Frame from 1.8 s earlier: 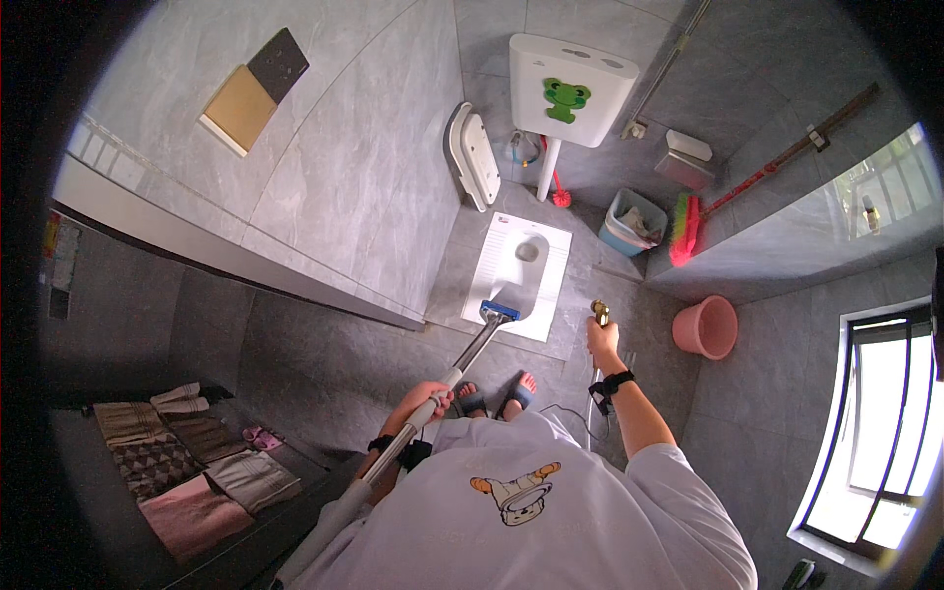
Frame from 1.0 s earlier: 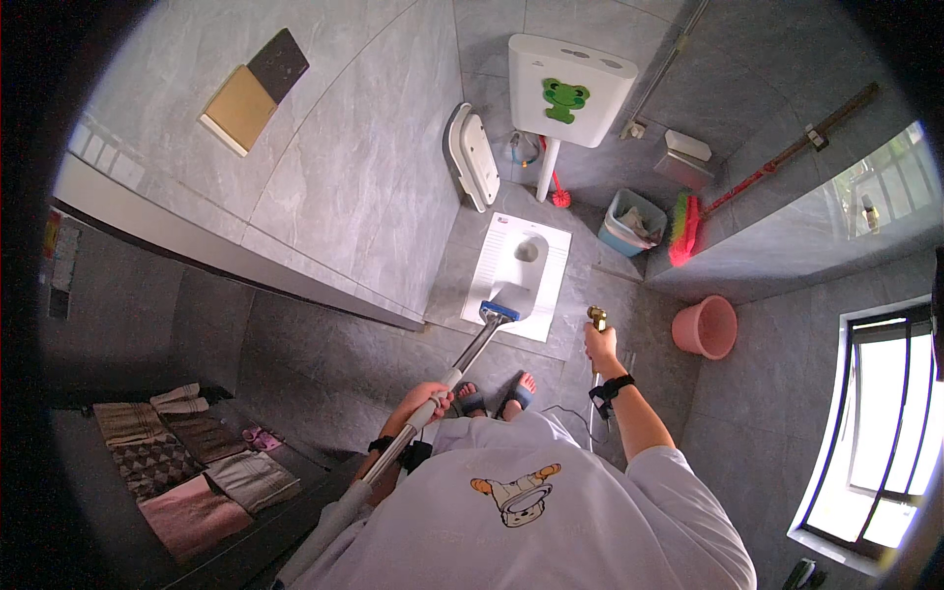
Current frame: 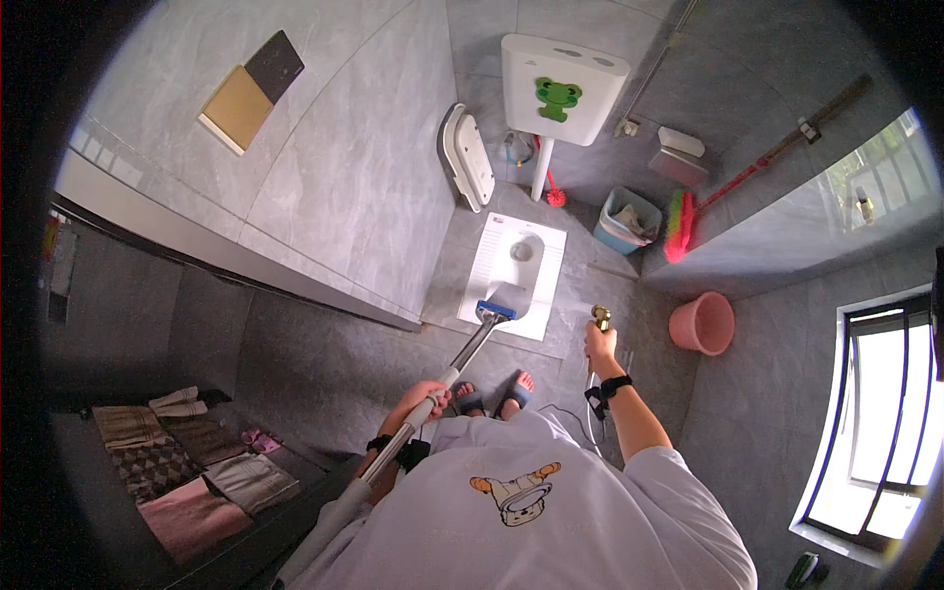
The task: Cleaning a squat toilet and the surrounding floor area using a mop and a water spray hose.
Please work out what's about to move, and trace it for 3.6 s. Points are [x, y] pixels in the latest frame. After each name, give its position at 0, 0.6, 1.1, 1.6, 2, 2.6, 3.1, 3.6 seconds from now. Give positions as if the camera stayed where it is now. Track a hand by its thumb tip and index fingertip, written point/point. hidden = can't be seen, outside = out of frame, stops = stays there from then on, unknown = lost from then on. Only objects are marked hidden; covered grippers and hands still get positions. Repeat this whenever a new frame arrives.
brass spray nozzle with hose: [602, 319] [609, 322] [593, 321] [595, 320] [584, 313] [587, 308] stops

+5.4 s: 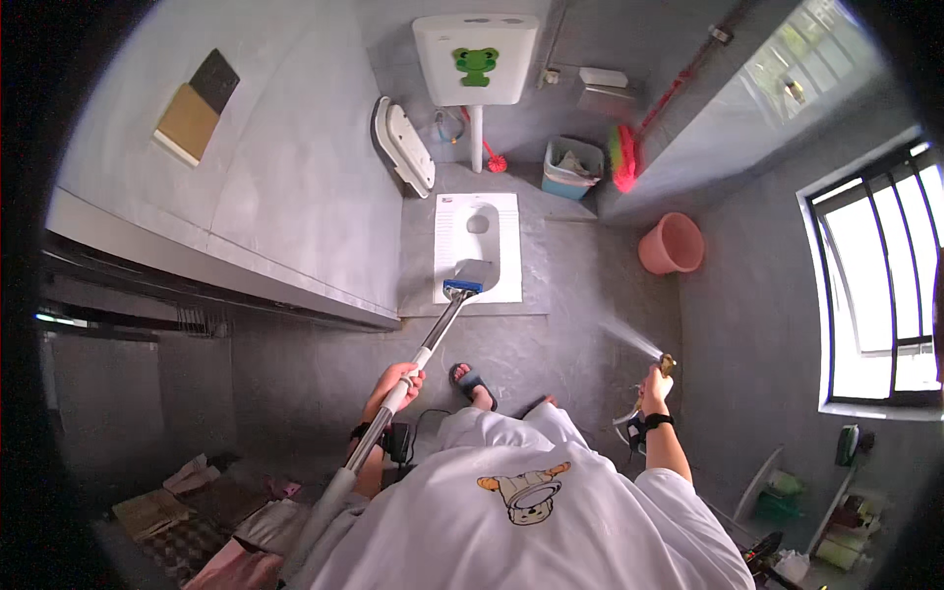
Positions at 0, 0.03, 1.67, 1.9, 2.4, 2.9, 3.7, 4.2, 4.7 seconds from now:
gray long-handled mop: [398, 392] [402, 392] [437, 410] [431, 404] [438, 402] [432, 406] [432, 400] stops
brass spray nozzle with hose: [665, 366] [668, 371] [764, 577] [762, 579] [763, 582] [763, 579] outside outside outside
left hand: [417, 365]/[423, 370] [418, 365]/[425, 369] [452, 387]/[463, 394] [450, 382]/[461, 387] [459, 378]/[472, 384] [450, 379]/[467, 388] [452, 376]/[462, 382] stops
right hand: [654, 365]/[652, 376] [655, 369]/[654, 380] [758, 574]/[753, 588] [754, 580]/[749, 587] [753, 586]/[751, 589] [759, 579]/[751, 586] [777, 589]/outside outside outside

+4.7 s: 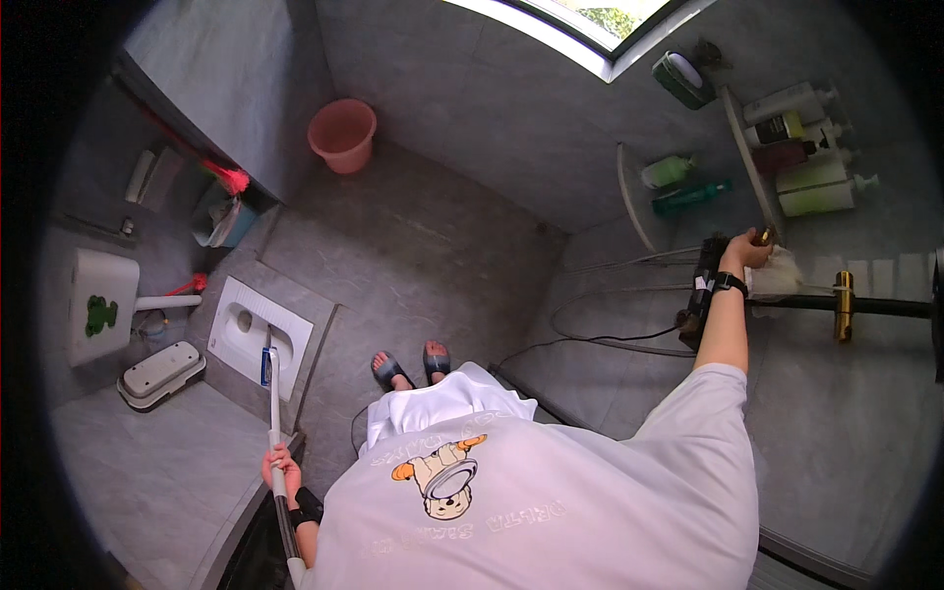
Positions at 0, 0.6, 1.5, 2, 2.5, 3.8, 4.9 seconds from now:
gray long-handled mop: [277, 475] [278, 479] [295, 363] [249, 340] [201, 320] stops
left hand: [266, 450]/[277, 441] [265, 450]/[276, 443] [275, 375]/[272, 374] [276, 327]/[266, 322] [244, 305]/[234, 306] [232, 311]/[232, 313] [231, 312]/[231, 315]
right hand: [756, 227]/[768, 239] [746, 222]/[754, 231] [307, 453]/[267, 429] [196, 358]/[226, 367] [116, 326]/[139, 342] [139, 319]/[154, 333] [121, 318]/[137, 332]

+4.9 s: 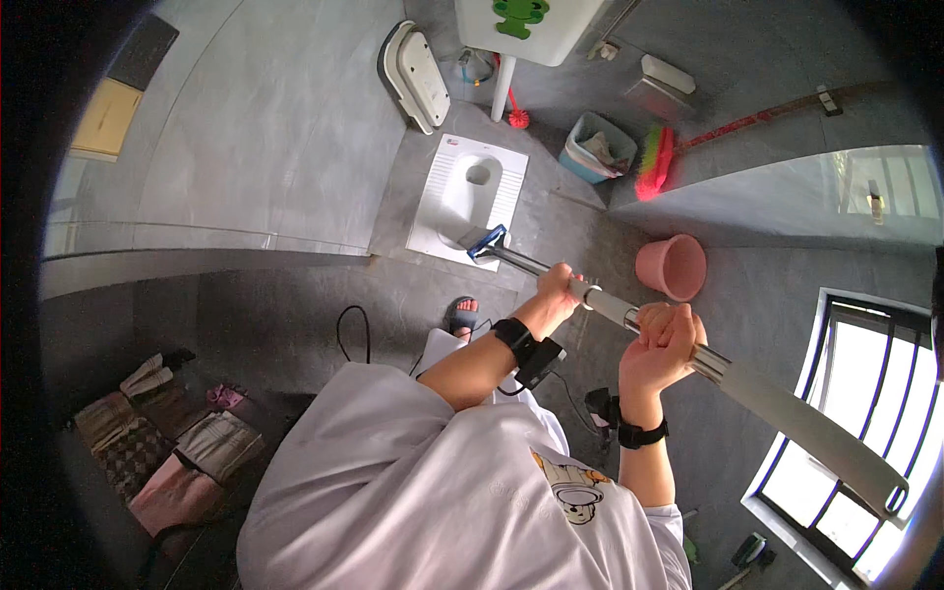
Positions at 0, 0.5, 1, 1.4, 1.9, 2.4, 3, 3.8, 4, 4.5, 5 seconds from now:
gray long-handled mop: [611, 308] [613, 308] [626, 331] [638, 323] [623, 338] [626, 344] [636, 325] [608, 355] [621, 356] [689, 368] [705, 378]
left hand: [567, 268]/[564, 269] [556, 272]/[552, 272] [543, 265]/[538, 264] [588, 266]/[584, 266] [541, 257]/[538, 259] [551, 276]/[546, 274] [596, 275]/[593, 275] [509, 247]/[509, 248] [511, 245]/[510, 258] [395, 236]/[410, 209] [512, 284]/[543, 232]
right hand: [685, 307]/[669, 342] [817, 393]/[784, 410] [829, 468]/[798, 483] [728, 369]/[709, 390] [810, 476]/[783, 494] [795, 477]/[769, 486] [711, 358]/[695, 382] [822, 567]/[800, 576] [819, 556]/[799, 563] [805, 446]/[786, 467] [802, 435]/[785, 458]

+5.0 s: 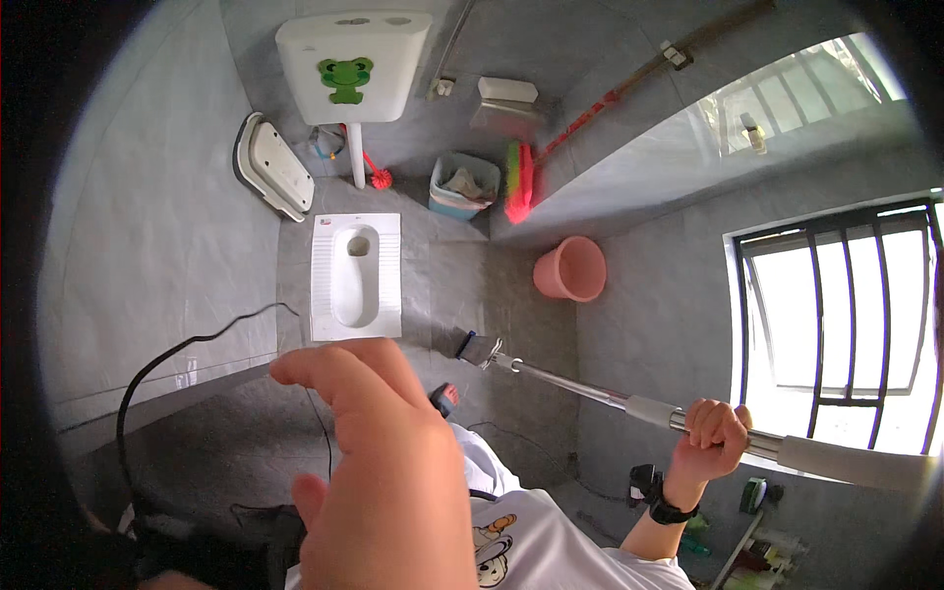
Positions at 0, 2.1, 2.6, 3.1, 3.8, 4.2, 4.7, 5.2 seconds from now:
gray long-handled mop: [605, 397] [540, 378] [554, 356] [538, 399] [691, 275] [722, 208] [730, 163] [724, 157]
left hand: [312, 432]/[329, 369] [446, 339]/[442, 334] [493, 315]/[497, 321] [404, 308]/[409, 322] [590, 286]/[574, 278] [648, 242]/[653, 212] [342, 297]/[327, 288] [370, 231]/[351, 217]
right hand: [734, 415]/[723, 441] [750, 433]/[729, 455] [651, 394]/[642, 417] [795, 489]/[766, 511] [804, 277]/[799, 263] [809, 197]/[804, 187] [794, 139]/[788, 137] [778, 126]/[776, 126]

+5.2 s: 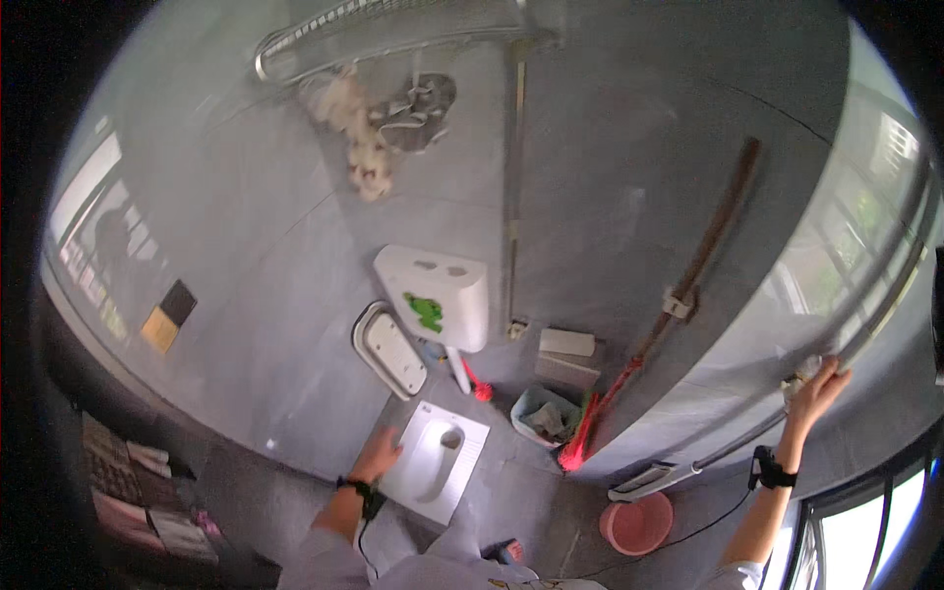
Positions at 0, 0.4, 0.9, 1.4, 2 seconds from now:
left hand: [402, 445]/[394, 429] [426, 334]/[420, 301] [434, 291]/[439, 274] [437, 290]/[442, 274] [338, 450]/[312, 421]
right hand: [834, 362]/[836, 359] [727, 422]/[746, 415] [606, 426]/[616, 406] [567, 427]/[578, 404] [558, 487]/[565, 465]

